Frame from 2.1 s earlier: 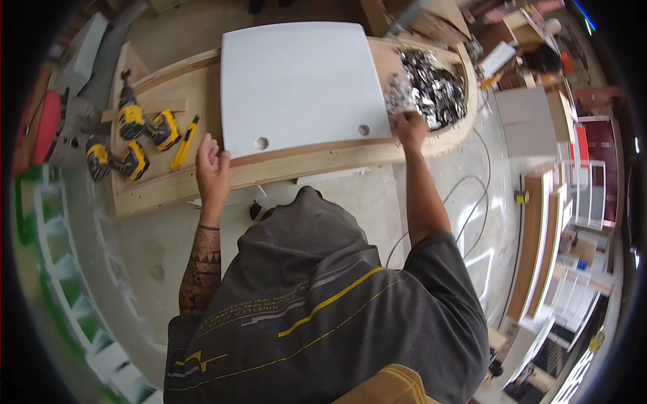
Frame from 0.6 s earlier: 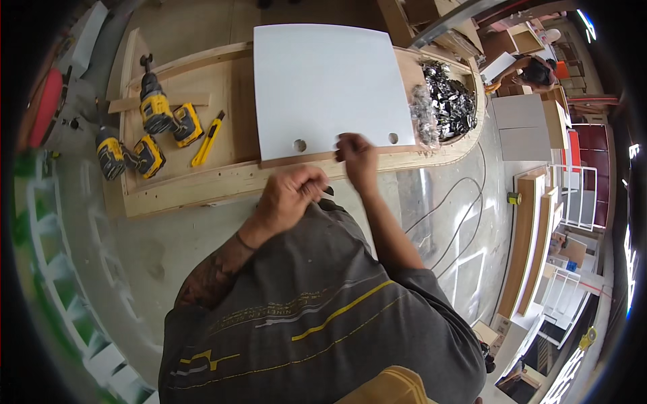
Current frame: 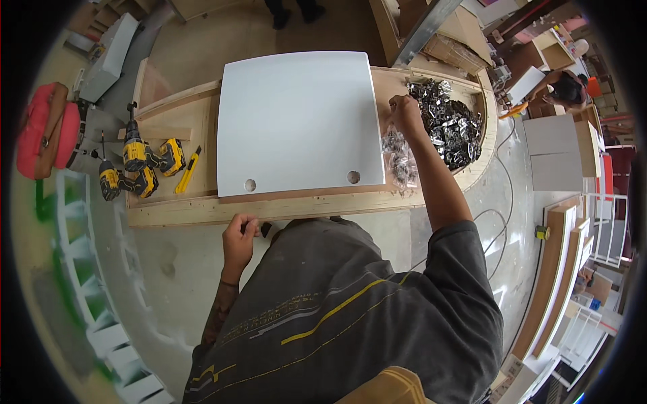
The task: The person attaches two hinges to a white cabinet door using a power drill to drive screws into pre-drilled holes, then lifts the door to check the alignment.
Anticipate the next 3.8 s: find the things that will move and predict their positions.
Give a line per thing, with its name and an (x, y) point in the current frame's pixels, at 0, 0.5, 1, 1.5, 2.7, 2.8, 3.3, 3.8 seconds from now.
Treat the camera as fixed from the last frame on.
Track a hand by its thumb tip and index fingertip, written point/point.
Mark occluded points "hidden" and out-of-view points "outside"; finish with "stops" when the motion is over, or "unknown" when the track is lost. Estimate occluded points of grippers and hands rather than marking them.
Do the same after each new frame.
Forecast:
left hand: (254, 221)/(254, 222) (250, 239)/(250, 239) (231, 263)/(232, 265) (232, 275)/(234, 280) (232, 263)/(233, 267) (233, 262)/(235, 266) stops

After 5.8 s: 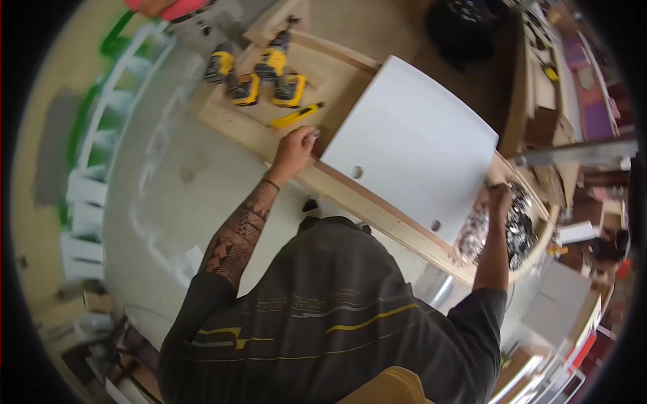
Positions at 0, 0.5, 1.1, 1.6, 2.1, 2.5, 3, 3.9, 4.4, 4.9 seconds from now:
yellow impact driver with long bit: (229, 78) (229, 78) (219, 77) (188, 77) (234, 170) (371, 212) (371, 208) (378, 223) (336, 213) (331, 200)
metal cabinet hinge: hidden hidden hidden hidden hidden hidden hidden hidden (511, 271) (422, 221)
small metal screw: hidden hidden hidden hidden hidden hidden (456, 219) (466, 198) (439, 184) (433, 193)
left hand: (305, 141)/(304, 133) (268, 124)/(258, 110) (230, 76)/(227, 74) (203, 71)/(198, 68) (236, 168)/(235, 138) (355, 217)/(359, 202) (358, 221)/(363, 210) (374, 227)/(380, 215) (334, 226)/(340, 220) (339, 216)/(341, 202)
right hand: (490, 182)/(491, 185) (506, 214)/(505, 207) (491, 232)/(487, 225) (467, 206)/(469, 204) (456, 185)/(458, 183) (470, 211)/(465, 205) (461, 225)/(458, 220) (501, 237)/(514, 241) (508, 262)/(512, 255) (418, 231)/(417, 234)

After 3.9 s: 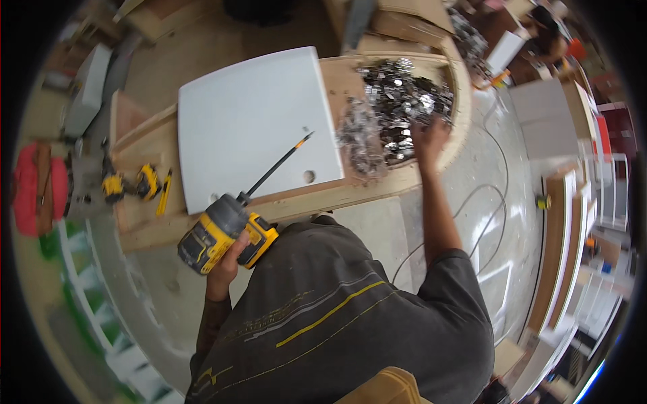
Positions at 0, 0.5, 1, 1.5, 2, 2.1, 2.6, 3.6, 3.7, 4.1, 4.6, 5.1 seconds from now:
yellow impact driver with long bit: (223, 236) (212, 246) (197, 242) (189, 222) (224, 137) (230, 134) (234, 136) (229, 140) stops
metal cabinet hinge: hidden (460, 144) (313, 181) stops
small metal screw: (311, 133) (284, 144) (280, 158) (294, 139) (313, 65) (318, 50) (325, 52) hidden hidden hidden hidden (320, 51)
left hand: (241, 235)/(242, 221) (229, 253)/(232, 244) (217, 246)/(215, 233) (210, 228)/(212, 215) (245, 136)/(247, 123) (251, 136)/(252, 121) (256, 139)/(253, 130) (308, 179)/(316, 166) (308, 179)/(318, 166) (306, 178)/(317, 169) stops
right hand: (417, 124)/(433, 116) (450, 139)/(449, 129) (316, 193)/(322, 194) (319, 196)/(329, 202) (317, 195)/(328, 204) (317, 195)/(330, 206) (317, 196)/(329, 207) (315, 199)/(320, 214) (314, 199)/(318, 214) (314, 198)/(319, 217) (319, 192)/(332, 204) (311, 190)/(323, 197)

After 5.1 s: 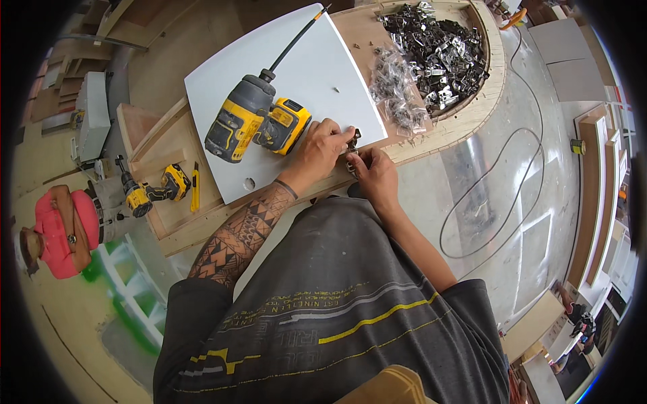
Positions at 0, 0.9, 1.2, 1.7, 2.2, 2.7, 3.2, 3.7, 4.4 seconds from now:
yellow impact driver with long bit: (251, 120) (250, 125) (250, 130) (257, 228) (271, 235) (280, 211) (284, 203) (283, 198) (286, 188)
small metal screw: (329, 6) (331, 8) (339, 41) (351, 109) (337, 143) stops
left hand: (342, 143)/(351, 133) (277, 122)/(273, 111) (275, 126)/(273, 112) (284, 225)/(272, 205) (298, 243)/(286, 232) (306, 223)/(291, 213) (313, 214)/(294, 200) (310, 211)/(290, 196) (312, 202)/(290, 185)
right hand: (351, 156)/(365, 161) (355, 166)/(362, 157) (355, 163)/(365, 158) (386, 102)/(358, 112) (343, 146)/(337, 149) (333, 154)/(325, 155) stops

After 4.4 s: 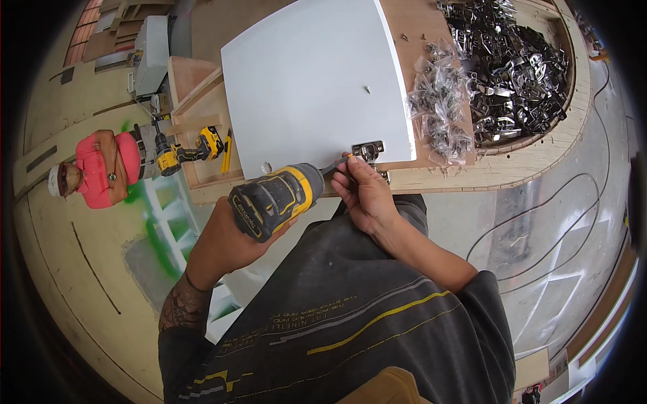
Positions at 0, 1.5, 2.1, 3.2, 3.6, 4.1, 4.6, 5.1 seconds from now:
yellow impact driver with long bit: (277, 200) (286, 200) (269, 242) (292, 241) (309, 239) (306, 229) (301, 217) (305, 206)
small metal screw: (367, 90) hidden (370, 156) (366, 160) (376, 156) (376, 150) (380, 149) (380, 147)
left hand: (291, 225)/(279, 200) (301, 224)/(292, 204) (280, 253)/(274, 236) (301, 256)/(299, 229) (313, 260)/(310, 225) (310, 251)/(309, 220) (305, 246)/(306, 220) (310, 236)/(306, 207)
right hand: (353, 158)/(345, 157) (374, 89)/(377, 87) (385, 163)/(383, 154) (391, 159)/(382, 157) (395, 157)/(386, 154) (383, 157)/(374, 156) (381, 156)/(372, 156) (378, 159)/(367, 161)

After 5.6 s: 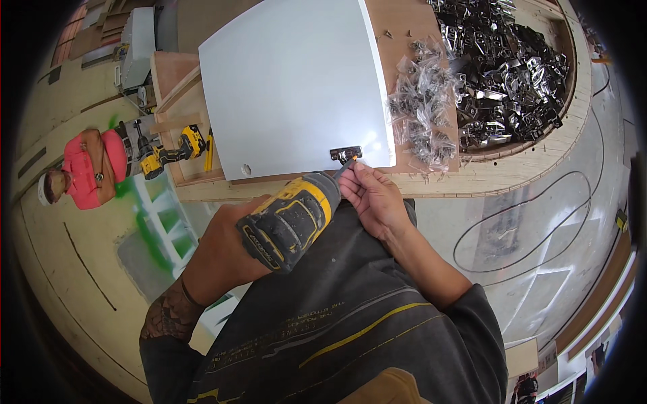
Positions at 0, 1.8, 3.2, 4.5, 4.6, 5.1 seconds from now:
yellow impact driver with long bit: (290, 220) (235, 239) (216, 219) (206, 182) (201, 184) (194, 186)
left hand: (293, 250)/(289, 215) (240, 249)/(234, 241) (211, 229)/(209, 218) (207, 193)/(204, 184) (201, 191)/(201, 185) (192, 193)/(194, 187)
right hand: (361, 164)/(351, 165) (413, 25)/(412, 21) (256, 168)/(253, 155) (169, 152)/(169, 153) (172, 149)/(172, 152) (178, 152)/(181, 154)

